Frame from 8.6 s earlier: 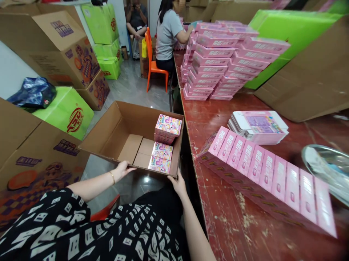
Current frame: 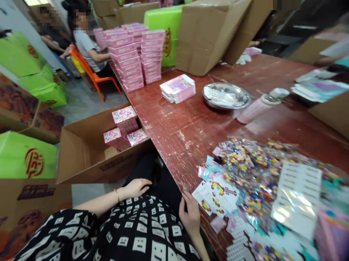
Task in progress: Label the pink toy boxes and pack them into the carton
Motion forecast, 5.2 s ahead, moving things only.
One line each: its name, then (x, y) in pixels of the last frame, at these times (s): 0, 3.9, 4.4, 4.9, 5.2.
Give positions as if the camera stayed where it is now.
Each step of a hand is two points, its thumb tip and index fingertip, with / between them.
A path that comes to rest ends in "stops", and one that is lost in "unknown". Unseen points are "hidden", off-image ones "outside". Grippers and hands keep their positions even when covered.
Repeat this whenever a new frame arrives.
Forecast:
left hand: (148, 188)/(153, 185) (185, 158)/(185, 152) (178, 154)/(179, 147) (178, 153)/(179, 147) (169, 161)/(170, 155)
right hand: (183, 200)/(180, 194) (172, 212)/(171, 208) unknown

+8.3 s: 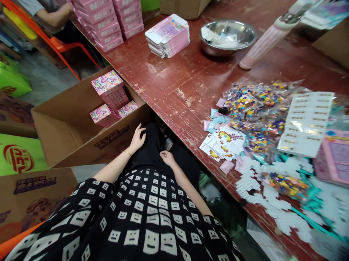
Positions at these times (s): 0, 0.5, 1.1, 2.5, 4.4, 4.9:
left hand: (145, 134)/(145, 130) (145, 132)/(145, 127) (181, 119)/(177, 103) (167, 118)/(172, 110) unknown
right hand: (159, 153)/(159, 153) (159, 154)/(160, 154) (167, 158)/(165, 157) (203, 165)/(195, 150) unknown

